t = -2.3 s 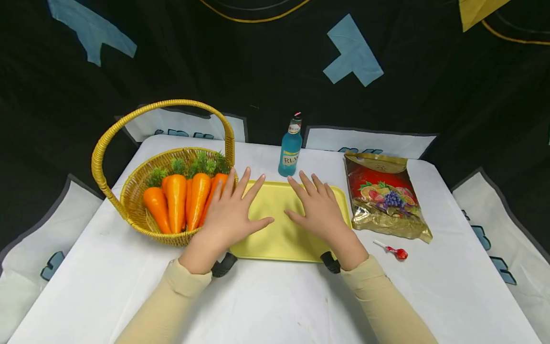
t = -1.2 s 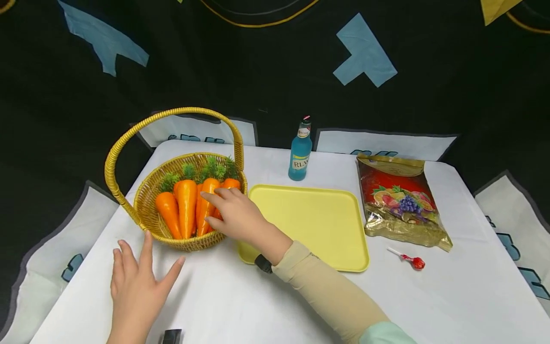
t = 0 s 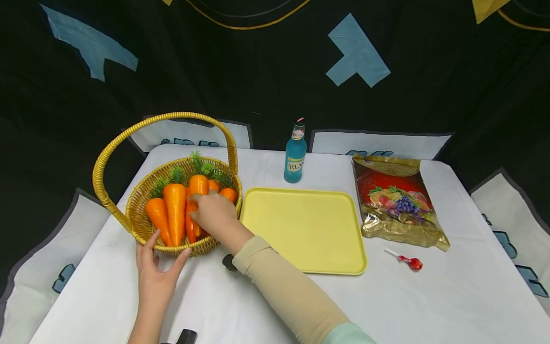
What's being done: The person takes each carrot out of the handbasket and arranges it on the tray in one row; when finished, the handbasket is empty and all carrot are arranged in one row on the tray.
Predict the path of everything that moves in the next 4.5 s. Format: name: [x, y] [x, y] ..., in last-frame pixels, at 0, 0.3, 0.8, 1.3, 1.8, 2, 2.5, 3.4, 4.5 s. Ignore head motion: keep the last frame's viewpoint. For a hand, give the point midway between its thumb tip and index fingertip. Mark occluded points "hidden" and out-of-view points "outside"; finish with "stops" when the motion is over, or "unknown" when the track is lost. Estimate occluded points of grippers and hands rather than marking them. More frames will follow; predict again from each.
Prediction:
orange carrot with green leaves: [198, 201] [199, 200] [211, 204] [258, 236] [244, 228] [243, 228] [243, 231] [237, 236] [237, 236]
right hand: [185, 206] [187, 203] [203, 210] [250, 236] [235, 230] [234, 231] [239, 230] [170, 205] [159, 211]

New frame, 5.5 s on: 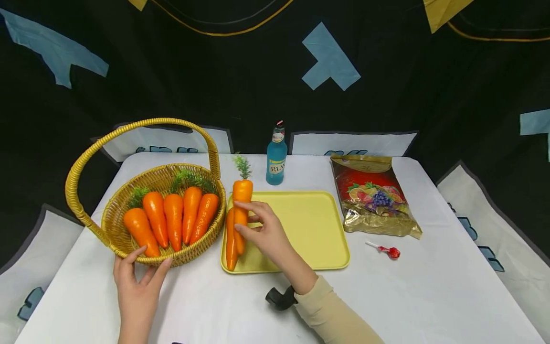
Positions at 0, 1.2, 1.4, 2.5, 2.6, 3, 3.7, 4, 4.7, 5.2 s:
orange carrot with green leaves: [242, 212] [252, 234] [252, 234] [254, 230] stops
orange carrot with green leaves: [174, 220] [174, 220] [174, 220] [174, 220] [174, 220] [174, 220] [173, 216] [173, 216] [168, 201] [194, 196]
right hand: [229, 215] [239, 236] [239, 236] [195, 206] [181, 206] [159, 211] [157, 217] [158, 217] [152, 203] [178, 207]

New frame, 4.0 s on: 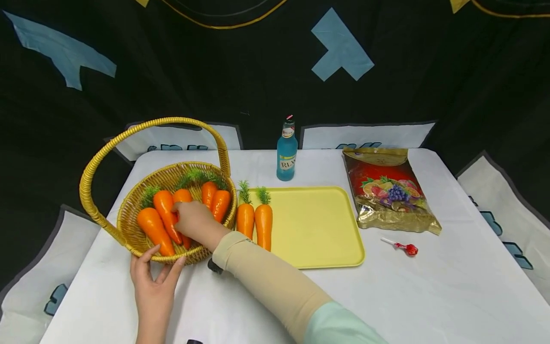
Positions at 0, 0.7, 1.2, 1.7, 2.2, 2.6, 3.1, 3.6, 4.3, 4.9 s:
orange carrot with green leaves: [184, 216] [177, 202] [201, 198] [270, 212] [283, 230] stops
right hand: [170, 216] [164, 203] [189, 206] [257, 212] [270, 228] [268, 230] [266, 230] [264, 231] [263, 224] [205, 207]

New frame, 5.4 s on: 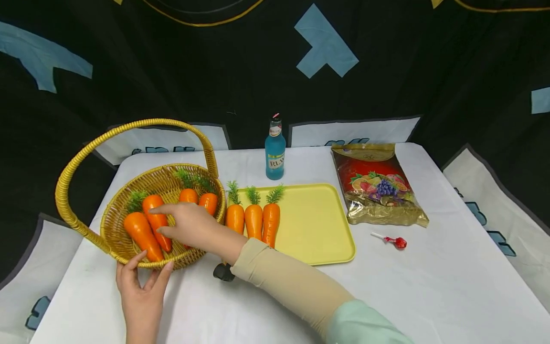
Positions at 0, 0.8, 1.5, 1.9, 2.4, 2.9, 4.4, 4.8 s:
orange carrot with short stem: [157, 220] [157, 219] [159, 217] [157, 213] [164, 199] [193, 195] [288, 229] [289, 231]
right hand: [150, 219] [145, 226] [147, 229] [147, 225] [152, 211] [180, 205] [274, 234] [273, 237]

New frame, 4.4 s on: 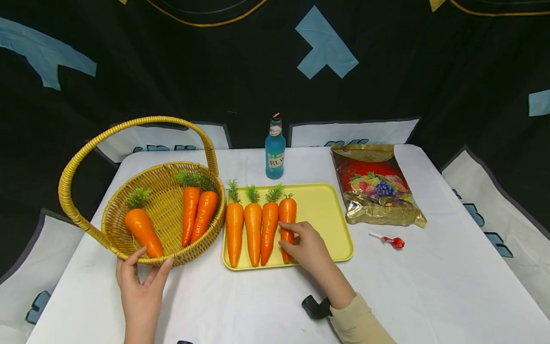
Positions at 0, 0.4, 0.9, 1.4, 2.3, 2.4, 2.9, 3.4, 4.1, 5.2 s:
orange carrot with green leaves: [190, 213] [190, 213] [190, 213] [190, 213] [190, 213] [190, 213] [190, 213] [190, 213] [179, 212] [177, 215]
right hand: [273, 233] [272, 235] [271, 236] [271, 237] [240, 201] [226, 198] [177, 202] [169, 207] [167, 212] [161, 214]

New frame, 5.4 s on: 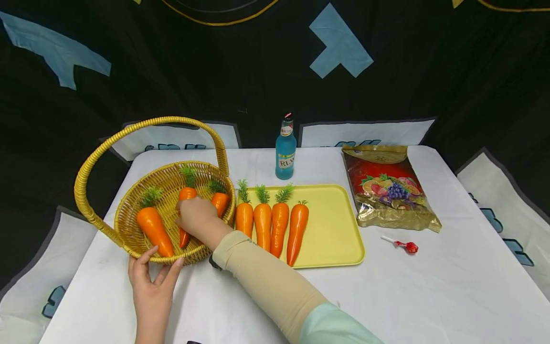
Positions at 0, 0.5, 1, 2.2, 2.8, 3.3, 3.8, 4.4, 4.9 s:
orange carrot with green leaves: [187, 214] [181, 212] [180, 198] [286, 217] [318, 228] stops
right hand: [172, 215] [166, 210] [166, 198] [275, 214] [307, 224] [305, 227] stops

